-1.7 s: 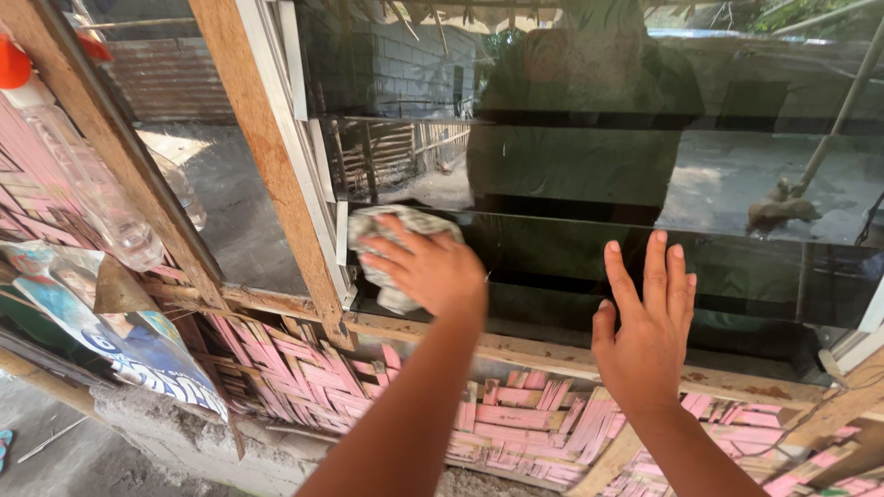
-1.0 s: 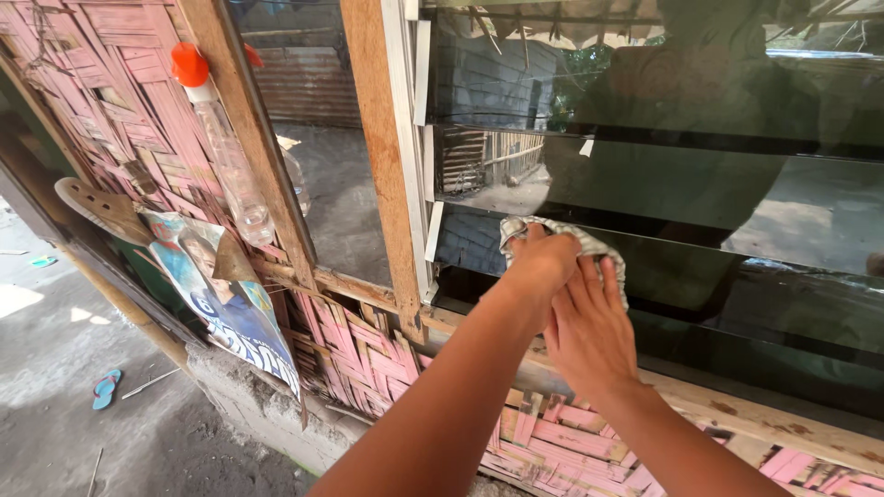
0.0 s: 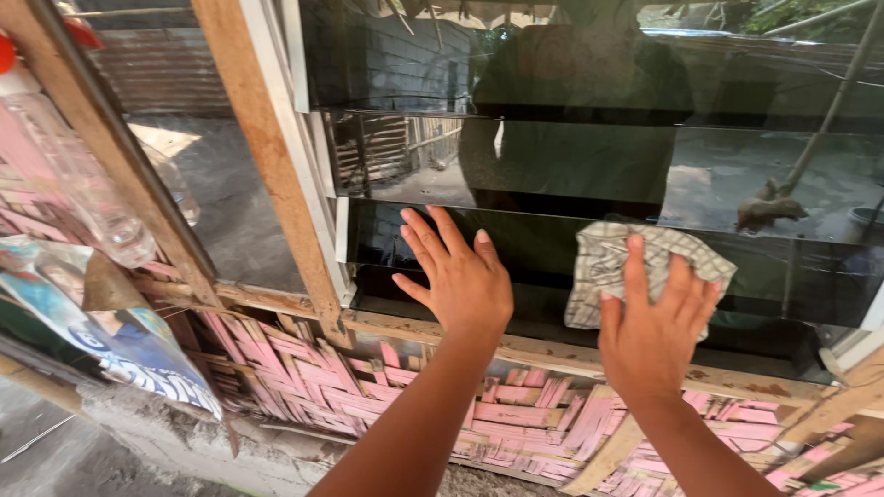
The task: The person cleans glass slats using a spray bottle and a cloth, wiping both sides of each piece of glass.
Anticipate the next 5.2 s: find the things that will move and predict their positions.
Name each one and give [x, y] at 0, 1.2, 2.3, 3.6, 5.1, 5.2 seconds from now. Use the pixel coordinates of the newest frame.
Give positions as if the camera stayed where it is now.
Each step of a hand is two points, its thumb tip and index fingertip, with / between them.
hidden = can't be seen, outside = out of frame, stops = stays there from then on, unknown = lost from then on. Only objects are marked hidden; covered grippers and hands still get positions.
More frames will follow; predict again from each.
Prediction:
checkered cloth: [646, 276] [702, 288] [823, 304] [772, 285] [877, 216] outside
left hand: [481, 233]/[433, 207] [569, 263]/[512, 217] [638, 305]/[594, 233] [631, 269]/[610, 202] [615, 239]/[601, 177] [613, 240]/[604, 178]
right hand: [604, 293]/[632, 240] [658, 302]/[692, 249] [794, 302]/[855, 268] [768, 291]/[782, 269] [818, 217]/outside [854, 208]/outside

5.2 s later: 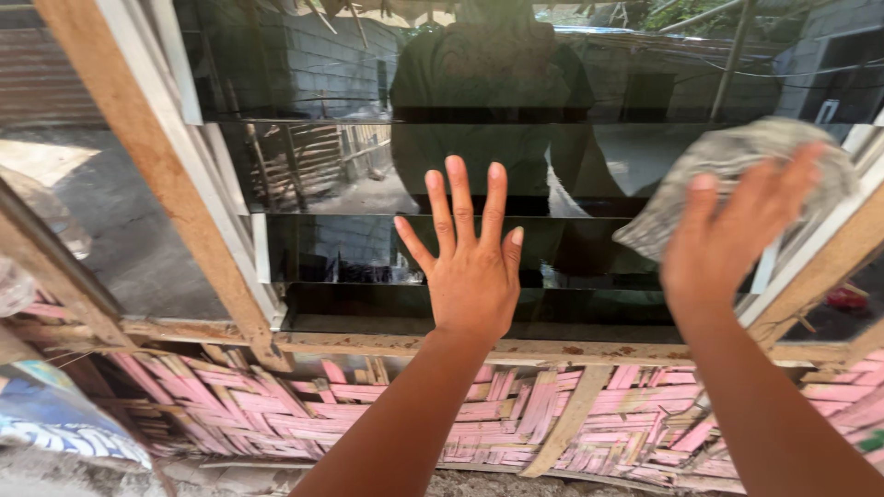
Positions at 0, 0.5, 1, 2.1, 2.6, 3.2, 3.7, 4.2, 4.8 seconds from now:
checkered cloth: [735, 186] [654, 201] [605, 192] [481, 186] [503, 193] [492, 195] [342, 196] [292, 196] [258, 182]
left hand: [515, 228]/[498, 169] [506, 227]/[490, 166] [481, 242]/[459, 183] [476, 244]/[478, 190] [483, 220]/[499, 173] [506, 237]/[514, 180] [410, 193]/[363, 150] [328, 180]/[286, 137] [299, 166]/[256, 123]
right hand: [709, 178]/[778, 145] [601, 212]/[639, 171] [545, 198]/[581, 155] [467, 220]/[465, 164] [522, 227]/[528, 188] [546, 231]/[535, 183] [544, 236]/[585, 172] stops

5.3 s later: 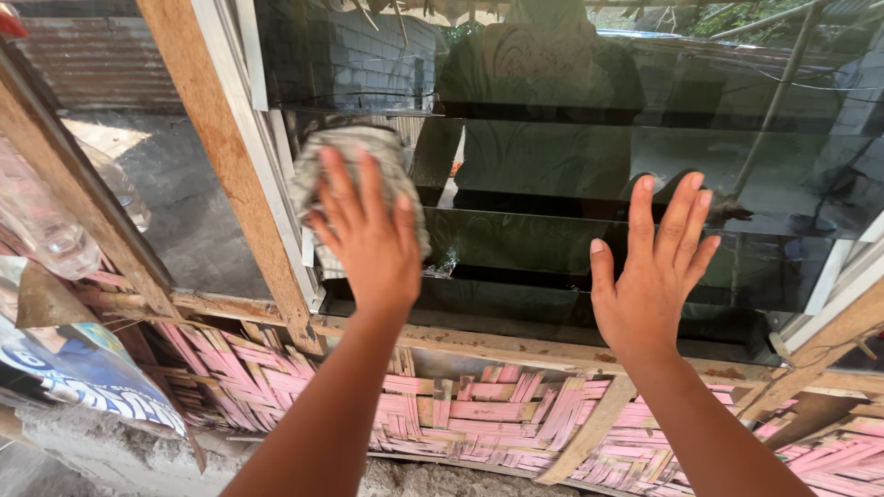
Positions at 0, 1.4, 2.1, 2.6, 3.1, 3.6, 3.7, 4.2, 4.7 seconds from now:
checkered cloth: [356, 196] [378, 236] [447, 262] [485, 254] [534, 271] [574, 271] [578, 272] [600, 273] [700, 285]
left hand: [399, 191]/[361, 146] [432, 219]/[376, 187] [498, 251]/[462, 215] [475, 252]/[476, 216] [442, 268]/[457, 225] [468, 279]/[485, 226] [464, 272]/[482, 224] [471, 276]/[485, 225] [540, 294]/[552, 234]
right hand: [598, 243]/[645, 181] [596, 249]/[641, 181] [640, 302]/[690, 243] [518, 310]/[502, 262] [505, 294]/[509, 243] [532, 289]/[547, 236] [544, 289]/[552, 239] [559, 287]/[576, 238] [653, 279]/[698, 242]

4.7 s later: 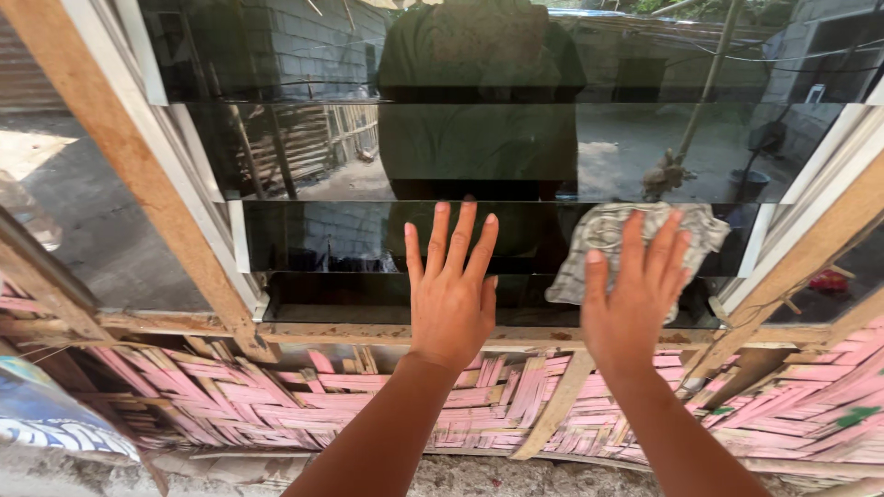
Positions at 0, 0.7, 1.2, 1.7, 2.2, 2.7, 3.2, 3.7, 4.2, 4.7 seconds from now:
checkered cloth: [638, 255] [689, 254] [740, 184] [648, 163] [693, 181] [711, 164] [636, 178] [541, 181] [419, 169] [418, 171]
left hand: [488, 279]/[493, 218] [491, 276]/[493, 222] [471, 224]/[459, 167] [463, 208]/[442, 146] [474, 205]/[439, 146] [470, 206]/[443, 143] [410, 209]/[372, 155] [373, 228]/[338, 175] [387, 219]/[389, 181] [450, 213]/[423, 155]
right hand: [594, 254]/[634, 214] [669, 266]/[711, 225] [737, 204]/[784, 170] [606, 188]/[621, 155] [653, 189]/[675, 184] [660, 171]/[692, 156] [582, 192]/[601, 180] [490, 213]/[506, 183] [393, 225]/[377, 173] [513, 216]/[510, 156]

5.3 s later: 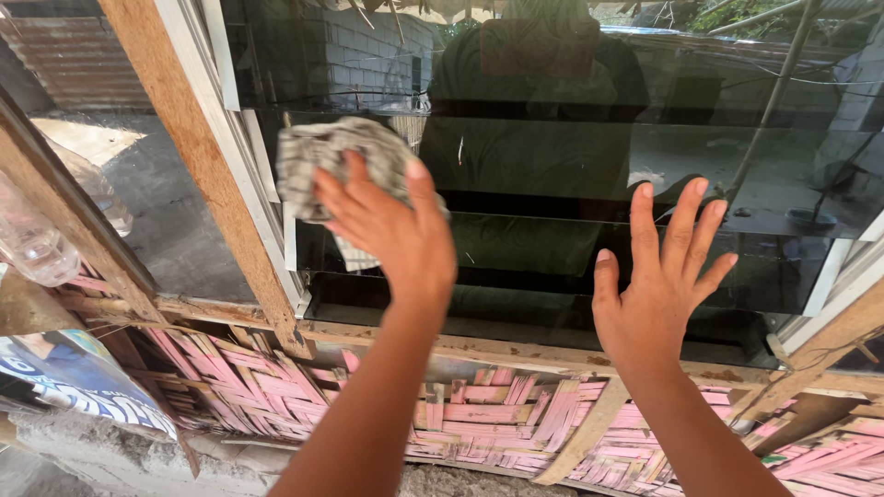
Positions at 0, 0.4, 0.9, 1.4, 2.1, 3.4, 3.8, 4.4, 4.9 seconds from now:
checkered cloth: [356, 186] [322, 178] [375, 173] [348, 252] [390, 260] [498, 269] [602, 275] [668, 277] [600, 252]
left hand: [414, 165]/[346, 152] [362, 163]/[312, 148] [438, 182]/[392, 141] [393, 228]/[348, 223] [446, 242]/[411, 235] [565, 275]/[533, 245] [631, 320]/[653, 267] [663, 320]/[719, 283] [557, 266]/[595, 234]
right hand: [607, 254]/[640, 189] [607, 252]/[639, 189] [604, 254]/[636, 188] [604, 257]/[637, 190] [598, 274]/[639, 202] [697, 329]/[741, 270] [717, 343]/[764, 280] [736, 343]/[779, 288] [682, 269]/[706, 216]

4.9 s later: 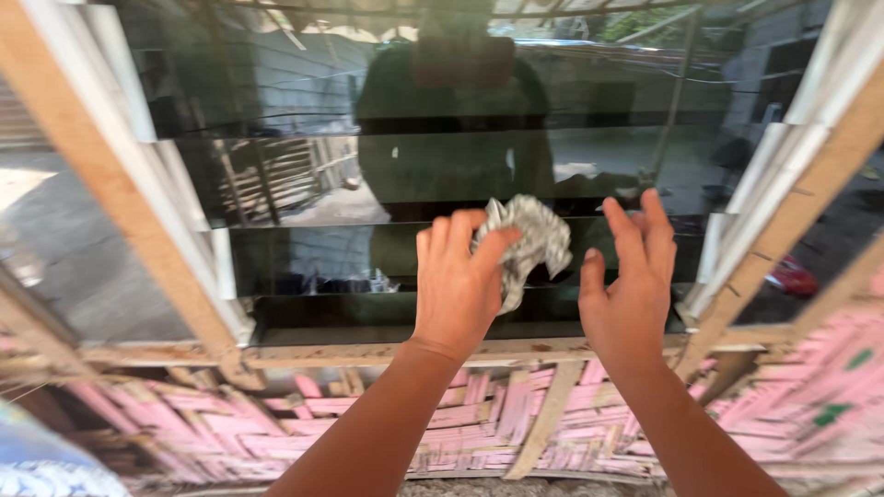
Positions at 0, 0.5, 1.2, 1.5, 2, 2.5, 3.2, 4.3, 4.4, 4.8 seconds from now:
checkered cloth: [522, 246] [324, 152] [206, 149] [269, 118] [202, 105] [234, 89] [343, 92] [389, 74] [391, 74] [369, 70]
left hand: [487, 264]/[514, 230] [389, 160]/[327, 128] [237, 131]/[172, 100] [316, 119]/[271, 64] [254, 84]/[184, 30] [290, 78]/[226, 18] [395, 101]/[346, 36] [383, 95]/[377, 48] [359, 99]/[351, 47] [343, 98]/[322, 94]
right hand: [597, 253]/[608, 204] [507, 185]/[525, 117] [518, 169]/[537, 99] [522, 168]/[548, 96] [483, 149]/[513, 79] [460, 130]/[473, 55] [491, 126]/[505, 52] [384, 127]/[384, 50] [376, 121]/[379, 36] [330, 132]/[315, 59]

